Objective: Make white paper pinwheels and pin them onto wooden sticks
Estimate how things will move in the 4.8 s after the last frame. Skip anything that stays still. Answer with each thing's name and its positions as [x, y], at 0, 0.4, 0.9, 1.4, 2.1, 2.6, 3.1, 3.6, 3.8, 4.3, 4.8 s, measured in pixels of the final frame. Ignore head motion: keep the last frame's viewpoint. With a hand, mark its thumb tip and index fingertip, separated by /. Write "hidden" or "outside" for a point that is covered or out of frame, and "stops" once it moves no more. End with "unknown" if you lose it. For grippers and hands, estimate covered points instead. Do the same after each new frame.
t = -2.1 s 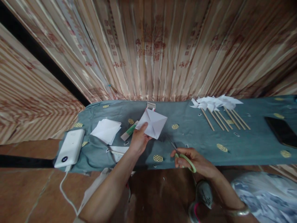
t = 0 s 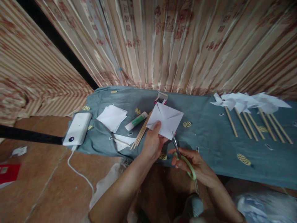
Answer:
white paper square with diagonal cuts: [165, 121] [166, 120] [167, 121] [167, 120] [168, 123] [169, 124] [169, 124] [169, 124] [169, 124] [164, 122] [168, 131]
green-handled scissors: [180, 156] [180, 155] [180, 154] [178, 153] [178, 152] [178, 150] [178, 150] [178, 149] [178, 150] [180, 156] [209, 142]
left hand: [162, 121]/[161, 116] [163, 122]/[163, 116] [164, 122]/[164, 116] [163, 122]/[164, 117] [164, 125]/[166, 119] [166, 125]/[169, 123] [167, 125]/[169, 123] [167, 125]/[170, 125] [166, 126]/[169, 125] [162, 124]/[163, 120] [166, 129]/[168, 128]
right hand: [174, 162]/[169, 155] [173, 162]/[168, 154] [174, 161]/[169, 155] [173, 161]/[169, 154] [172, 161]/[170, 155] [172, 160]/[170, 155] [171, 159]/[170, 153] [171, 159]/[171, 153] [171, 158]/[171, 154] [172, 166]/[173, 159] [206, 148]/[214, 144]

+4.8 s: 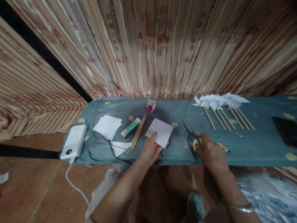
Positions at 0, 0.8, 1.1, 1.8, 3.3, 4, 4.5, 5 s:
white paper square with diagonal cuts: [160, 133] [168, 137] [166, 137] [166, 137] stops
green-handled scissors: [194, 138] [189, 129] [191, 130] stops
green and white glue stick: [131, 127] [131, 127] [131, 127] [131, 127] [167, 134] [182, 130] [182, 127] [175, 126]
white glue stick cap: [124, 133] [124, 133] [124, 133] [124, 133] [157, 141] [134, 124] stops
left hand: [157, 131]/[159, 130] [168, 145]/[172, 143] [165, 148]/[171, 146] [161, 147]/[165, 141] [163, 143]/[161, 138] [133, 126]/[135, 120] [146, 133]/[152, 125] [167, 155]/[169, 142]
right hand: [193, 143]/[199, 139] [191, 134]/[192, 130] [192, 134]/[192, 133] [172, 140]/[166, 134] [168, 135]/[165, 134] [185, 127]/[180, 128] [181, 129]/[180, 128] [169, 131]/[172, 129]

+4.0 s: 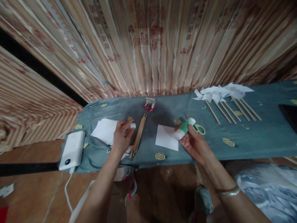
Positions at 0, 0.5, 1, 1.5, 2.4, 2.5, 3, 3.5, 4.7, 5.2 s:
green and white glue stick: [185, 128] [186, 126] [178, 125] [174, 126] [176, 126] [176, 126] stops
left hand: [132, 128]/[134, 121] [147, 135]/[153, 126] [171, 155]/[171, 141] stops
right hand: [188, 125]/[183, 126] [184, 127]/[183, 126] [171, 131]/[174, 127] [167, 133]/[171, 128] [169, 134]/[172, 133] [169, 134]/[172, 134] [166, 133]/[170, 134] [165, 135]/[169, 135] [169, 137]/[173, 136] [168, 135]/[172, 135]

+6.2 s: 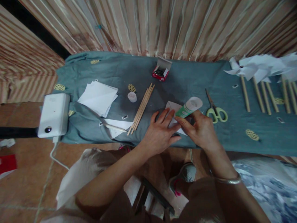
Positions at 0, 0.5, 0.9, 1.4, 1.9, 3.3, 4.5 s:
green and white glue stick: [188, 108] [191, 109] [192, 107] [190, 106] [186, 108] [221, 102] [202, 101]
white glue stick cap: [132, 97] [132, 97] [132, 97] [132, 97] [132, 97] [132, 97] [165, 107]
left hand: [179, 138]/[180, 125] [179, 138]/[181, 125] [179, 138]/[182, 124] [179, 138]/[182, 125] [179, 139]/[180, 126] [158, 116]/[159, 96] [171, 114]/[165, 103]
right hand: [177, 117]/[181, 116] [180, 119]/[184, 118] [180, 116]/[186, 118] [179, 114]/[183, 114] [176, 117]/[181, 116] [209, 103]/[209, 101] [211, 100]/[203, 98]

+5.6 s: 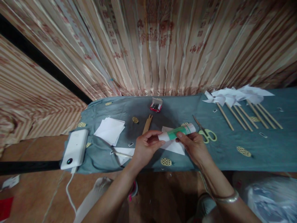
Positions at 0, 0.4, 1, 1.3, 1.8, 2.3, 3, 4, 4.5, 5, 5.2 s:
white paper square with diagonal cuts: [173, 142] [173, 142] [173, 142] [175, 139] [175, 139] [179, 147] [178, 146] stops
green and white glue stick: [178, 133] [165, 132] [138, 127] stops
white glue stick cap: [163, 137] [151, 138] [135, 135] [129, 134] stops
left hand: [166, 143]/[163, 134] [159, 140]/[157, 133] [145, 136]/[142, 126] [177, 154]/[178, 148] [177, 152]/[177, 151] [177, 162]/[179, 160] [178, 160]/[181, 159] [178, 157]/[182, 157] stops
right hand: [177, 133]/[178, 136] [172, 137]/[171, 134] [191, 151]/[185, 140] [191, 152]/[181, 142] [189, 154]/[182, 142] [185, 159]/[183, 157] [182, 155]/[182, 156] [182, 154]/[182, 156] [183, 155]/[182, 154] [184, 155]/[176, 152] [184, 156]/[176, 153]

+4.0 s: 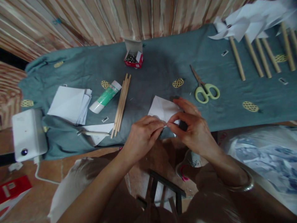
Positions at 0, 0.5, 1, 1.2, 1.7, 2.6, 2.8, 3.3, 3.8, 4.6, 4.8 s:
white paper square with diagonal cuts: [164, 113] [165, 113] [164, 112] [164, 111] [163, 110] [157, 113] [157, 113] [164, 117] [163, 115] stops
left hand: [163, 128]/[169, 127] [164, 128]/[169, 128] [164, 127]/[169, 128] [163, 128]/[168, 128] [162, 129]/[166, 126] [159, 130]/[161, 125] [160, 130]/[161, 128] [160, 135]/[161, 135] [161, 136]/[167, 131] [161, 132]/[167, 130] [161, 132]/[166, 129]
right hand: [170, 123]/[169, 125] [170, 123]/[169, 123] [172, 124]/[162, 121] [171, 125]/[161, 122] [171, 125]/[160, 120] [178, 123]/[168, 118] [177, 124]/[167, 119] [173, 129]/[170, 129] [171, 125]/[168, 127] stops

